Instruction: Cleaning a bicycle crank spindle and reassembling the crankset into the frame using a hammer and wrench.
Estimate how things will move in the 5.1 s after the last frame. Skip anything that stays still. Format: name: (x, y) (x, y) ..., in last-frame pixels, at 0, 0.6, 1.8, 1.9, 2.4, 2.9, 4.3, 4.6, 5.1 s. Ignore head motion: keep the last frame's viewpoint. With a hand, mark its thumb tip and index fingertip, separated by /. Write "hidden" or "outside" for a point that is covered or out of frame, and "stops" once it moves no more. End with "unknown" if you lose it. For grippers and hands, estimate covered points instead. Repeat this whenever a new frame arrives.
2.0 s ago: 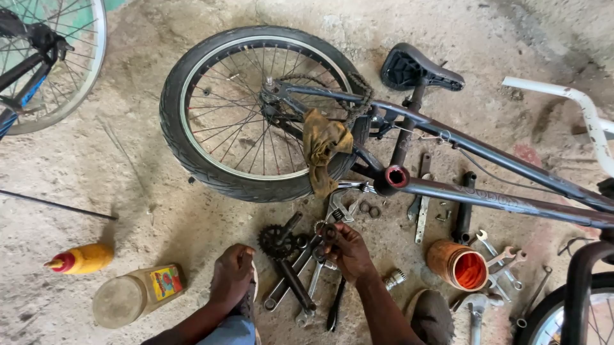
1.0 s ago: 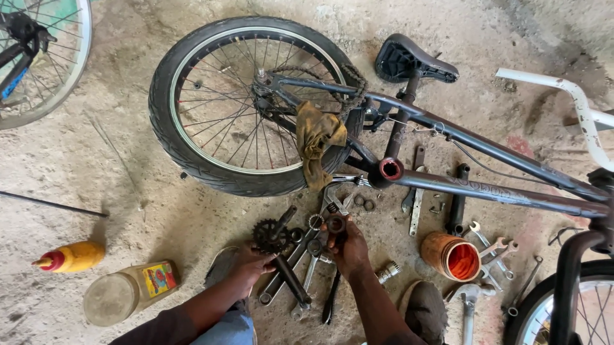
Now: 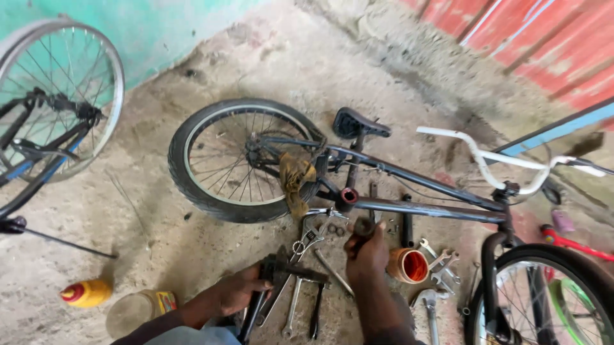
black crank arm with sprocket and spindle: (272, 271) (299, 113) (282, 153) (276, 154) (272, 124) (259, 135) (312, 135) (317, 143) (269, 116)
round steel bearing: (364, 227) (475, 171) (319, 187) (312, 187) (306, 164) (286, 173) (331, 175) (323, 167) (306, 151)
flat dark metal washer: hidden hidden (433, 206) (432, 217) hidden hidden (366, 165) (365, 173) hidden
left hand: (269, 286)/(275, 277) (320, 154)/(315, 148) (303, 184)/(309, 171) (296, 186)/(312, 167) (297, 160)/(307, 139) (282, 169)/(286, 151) (326, 168)/(326, 156) (333, 177)/(330, 165) (308, 142)/(313, 131)
right hand: (386, 224)/(363, 220) (509, 148)/(472, 166) (527, 138)/(406, 144) (551, 151)/(406, 144) (398, 157)/(372, 167) (296, 274)/(309, 272) (382, 165)/(382, 155) (373, 175)/(371, 165) (380, 187)/(378, 188)

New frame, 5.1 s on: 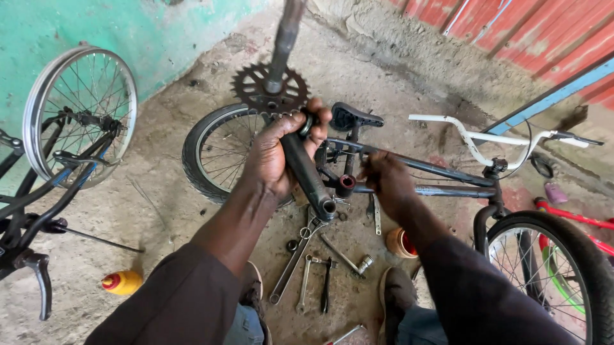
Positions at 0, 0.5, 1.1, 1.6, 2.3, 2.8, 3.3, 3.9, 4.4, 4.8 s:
black crank arm with sprocket and spindle: (273, 98) (264, 95) (270, 101) (284, 78) (302, 82) (298, 94) (327, 104) (285, 89) (282, 89) (261, 83)
dirty yellow-brown rag: (311, 169) (311, 169) (311, 169) (344, 134) (317, 244) (363, 178) (382, 129) (347, 142) (348, 131) (339, 175)
round steel bearing: (305, 124) (296, 123) (300, 125) (317, 110) hidden hidden hidden hidden hidden hidden
left hand: (307, 115)/(309, 107) (290, 119)/(299, 105) (291, 124)/(295, 104) (312, 110)/(322, 92) (344, 109)/(338, 95) (339, 112)/(337, 120) (364, 142)/(362, 140) (342, 109)/(338, 112) (338, 108)/(335, 110) (314, 103)/(313, 102)
right hand: (373, 159)/(372, 160) (330, 229)/(329, 228) (309, 181)/(308, 184) (360, 106)/(357, 111) (332, 176)/(336, 191) (370, 147)/(368, 153) (427, 98)/(420, 97) (360, 186)/(362, 183) (342, 161)/(344, 159) (356, 161)/(357, 162)

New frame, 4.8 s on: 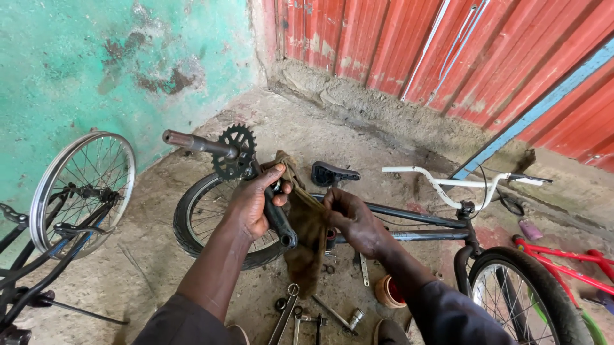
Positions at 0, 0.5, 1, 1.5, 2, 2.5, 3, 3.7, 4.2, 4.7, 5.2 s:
black crank arm with sprocket and spindle: (238, 157) (245, 157) (256, 170) (284, 170) (282, 172) (289, 175) (293, 177) (276, 167) (273, 166) (279, 168) (293, 169)
dirty yellow-brown rag: (307, 228) (314, 219) (326, 209) (318, 207) (327, 220) (325, 219) (330, 216) (333, 208) (326, 213) (330, 204) (329, 212)
left hand: (282, 169)/(282, 169) (290, 174)/(288, 170) (287, 191)/(291, 191) (315, 200)/(311, 202) (313, 198)/(306, 201) (317, 193)/(310, 202) (327, 196)/(323, 209) (310, 182)/(307, 192) (307, 176)/(307, 192) (304, 185)/(290, 186) (321, 181)/(317, 193)
right hand: (323, 215)/(324, 215) (309, 220)/(307, 216) (338, 182)/(331, 186) (326, 194)/(321, 188) (315, 196)/(317, 197) (320, 189)/(318, 196) (338, 177)/(329, 196) (350, 178)/(333, 179) (335, 184)/(326, 181) (350, 171)/(349, 175) (338, 176)/(335, 174)

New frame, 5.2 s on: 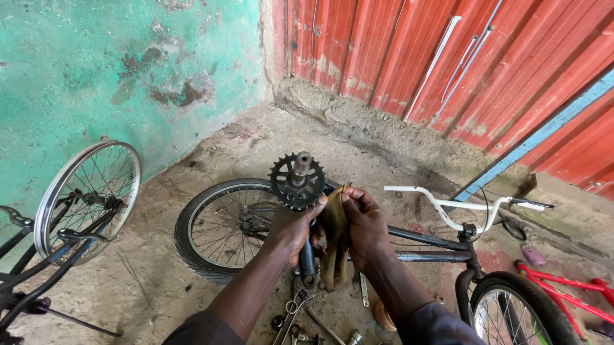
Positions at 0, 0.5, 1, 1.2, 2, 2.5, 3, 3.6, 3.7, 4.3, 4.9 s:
black crank arm with sprocket and spindle: (297, 186) (291, 186) (299, 187) (302, 186) (299, 188) (274, 179) (289, 185) (283, 182) (282, 182) (295, 185) (309, 188)
dirty yellow-brown rag: (332, 230) (330, 234) (321, 229) (320, 230) (325, 238) (319, 219) (326, 233) (315, 229) (314, 229) (326, 249) (327, 237)
left hand: (325, 199)/(320, 211) (319, 207)/(315, 211) (317, 209)/(315, 218) (311, 208)/(307, 215) (325, 216)/(320, 221) (313, 200)/(310, 203) (319, 208)/(316, 214) (316, 199)/(313, 208) (315, 198)/(314, 209) (317, 210)/(311, 209) (320, 207)/(306, 198)
right hand: (342, 195)/(340, 193) (344, 195)/(345, 180) (334, 198)/(338, 187) (337, 203)/(331, 202) (334, 198)/(334, 216) (328, 210)/(322, 210) (340, 197)/(326, 213) (325, 218)/(317, 212) (327, 211)/(316, 209) (329, 204)/(324, 225) (345, 199)/(340, 214)

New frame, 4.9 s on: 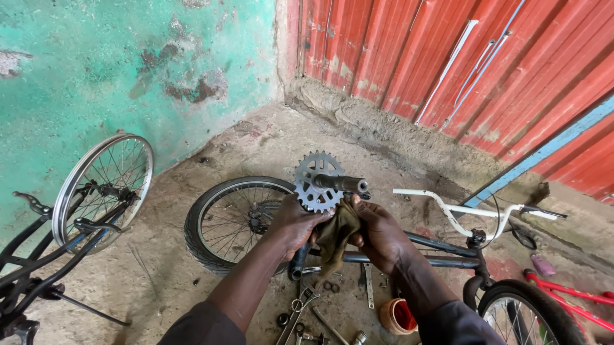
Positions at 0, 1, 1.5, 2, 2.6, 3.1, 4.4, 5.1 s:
black crank arm with sprocket and spindle: (319, 186) (308, 183) (305, 184) (312, 186) (317, 191) stops
dirty yellow-brown rag: (336, 235) (331, 241) (323, 224) (332, 246) (328, 244) (330, 241) (330, 245) (326, 239)
flat dark metal washer: hidden hidden (380, 167) (366, 170) (384, 161) (357, 174) (393, 155) (358, 172)
left hand: (330, 205)/(315, 196) (323, 208)/(318, 207) (321, 207)/(319, 205) (326, 211)/(319, 203) (331, 215)/(325, 212) stops
right hand: (355, 197)/(350, 213) (354, 198)/(350, 220) (396, 169)/(393, 171) (358, 184)/(391, 149) (396, 165)/(389, 140) (349, 191)/(372, 163) (409, 163)/(401, 133) (360, 195)/(365, 161)

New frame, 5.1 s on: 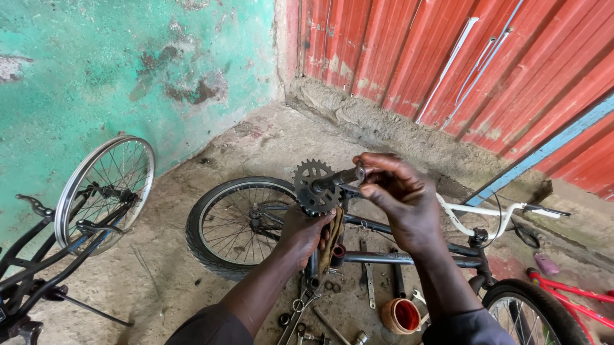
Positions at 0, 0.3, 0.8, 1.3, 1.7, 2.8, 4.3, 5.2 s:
black crank arm with sprocket and spindle: (317, 192) (325, 197) (329, 198) (323, 194) (319, 193) (305, 194) (316, 198) (334, 191)
dirty yellow-brown rag: (329, 240) (335, 250) (339, 254) (333, 248) (347, 250) (321, 314) stops
round steel bearing: hidden hidden hidden hidden hidden (332, 225) (376, 183) (345, 187)
flat dark metal washer: (361, 172) (338, 191) (327, 193) (322, 188) (318, 187) hidden hidden hidden
right hand: (362, 196)/(367, 161) (336, 205)/(340, 177) (330, 207)/(333, 185) (336, 229)/(335, 209) (360, 223)/(363, 224) (341, 224)/(339, 220) (385, 176)/(370, 162) (349, 201)/(351, 182)

